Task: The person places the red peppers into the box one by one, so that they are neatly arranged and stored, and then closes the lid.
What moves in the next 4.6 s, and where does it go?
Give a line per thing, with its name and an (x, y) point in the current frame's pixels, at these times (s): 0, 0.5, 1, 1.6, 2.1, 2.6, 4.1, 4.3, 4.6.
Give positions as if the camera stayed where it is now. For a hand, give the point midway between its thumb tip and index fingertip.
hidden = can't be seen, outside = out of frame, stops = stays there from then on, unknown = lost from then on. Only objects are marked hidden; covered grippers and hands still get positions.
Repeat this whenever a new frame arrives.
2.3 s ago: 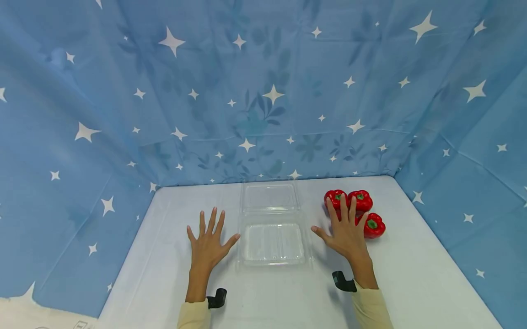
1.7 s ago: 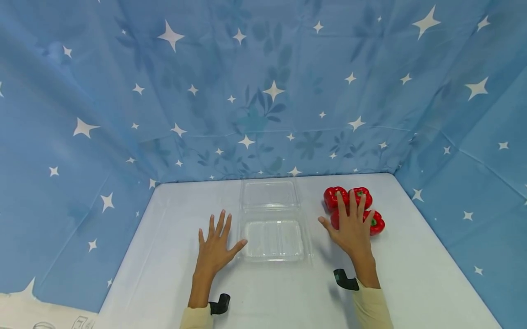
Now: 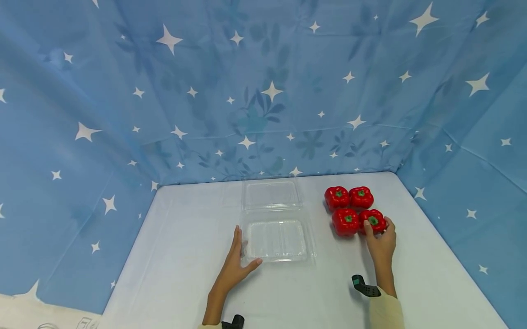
red bell pepper: (372, 221) (372, 221) (372, 221) (373, 223) (379, 222) (384, 212) (293, 216) (285, 220) (277, 226)
right hand: (384, 220) (382, 221) (382, 222) (381, 224) (388, 221) (392, 212) (298, 216) (290, 221) (280, 227)

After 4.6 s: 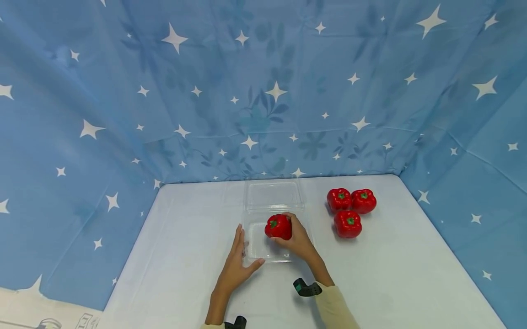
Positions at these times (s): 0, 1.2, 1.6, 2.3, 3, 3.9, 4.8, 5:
red bell pepper: (278, 227) (266, 229) (264, 228) (260, 226) stops
right hand: (282, 228) (268, 228) (272, 227) (267, 226) (268, 225) (268, 225) (273, 225) (277, 224)

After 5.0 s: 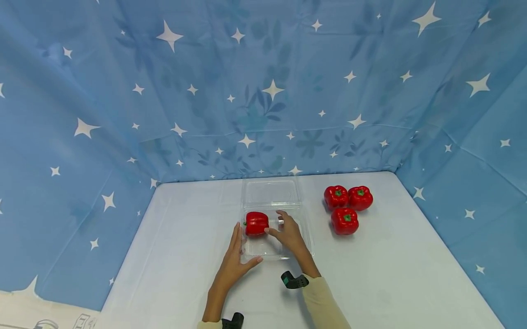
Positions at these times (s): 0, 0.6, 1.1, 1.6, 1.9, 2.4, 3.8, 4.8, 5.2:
red bell pepper: (345, 220) (345, 220) (345, 220) (345, 220) (345, 218) (344, 219) (342, 216) (326, 209) (315, 208)
right hand: (275, 222) (286, 211) (313, 202) (345, 207) (351, 213) (350, 219) (347, 218) (333, 211) (323, 211)

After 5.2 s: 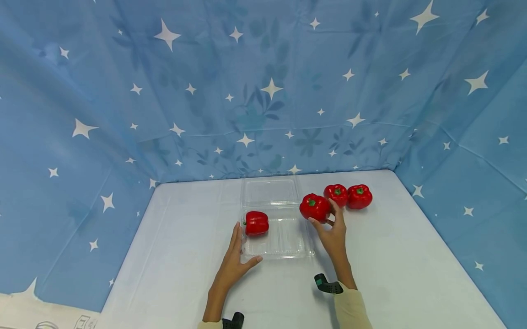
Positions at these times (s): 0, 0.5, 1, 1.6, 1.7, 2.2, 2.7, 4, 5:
red bell pepper: (315, 207) (301, 211) (292, 214) (289, 218) stops
right hand: (323, 210) (308, 213) (298, 216) (294, 219) (293, 219) (292, 221) (293, 222) (293, 223) (299, 217)

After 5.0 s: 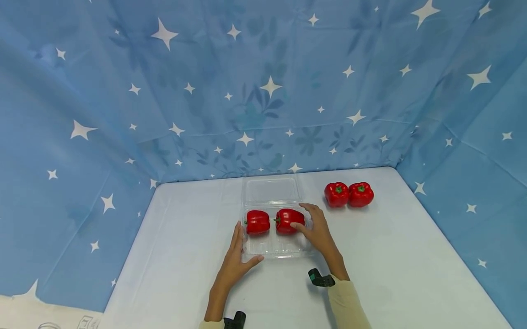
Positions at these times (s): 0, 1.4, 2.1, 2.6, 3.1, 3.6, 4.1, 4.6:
red bell pepper: (361, 194) (361, 193) (367, 199) (369, 202) (370, 204) (367, 203) (358, 203) (343, 209)
right hand: (300, 216) (366, 197) (375, 200) (377, 202) (377, 203) (372, 203) (363, 203) (348, 206)

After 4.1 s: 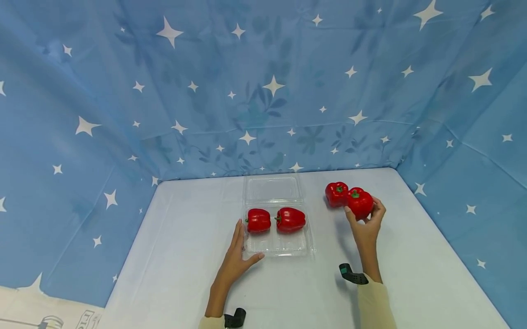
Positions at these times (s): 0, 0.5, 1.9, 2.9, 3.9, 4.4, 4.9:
red bell pepper: (359, 203) (343, 208) (273, 233) (264, 239) stops
right hand: (364, 203) (349, 206) (275, 232) (265, 235) (262, 240) stops

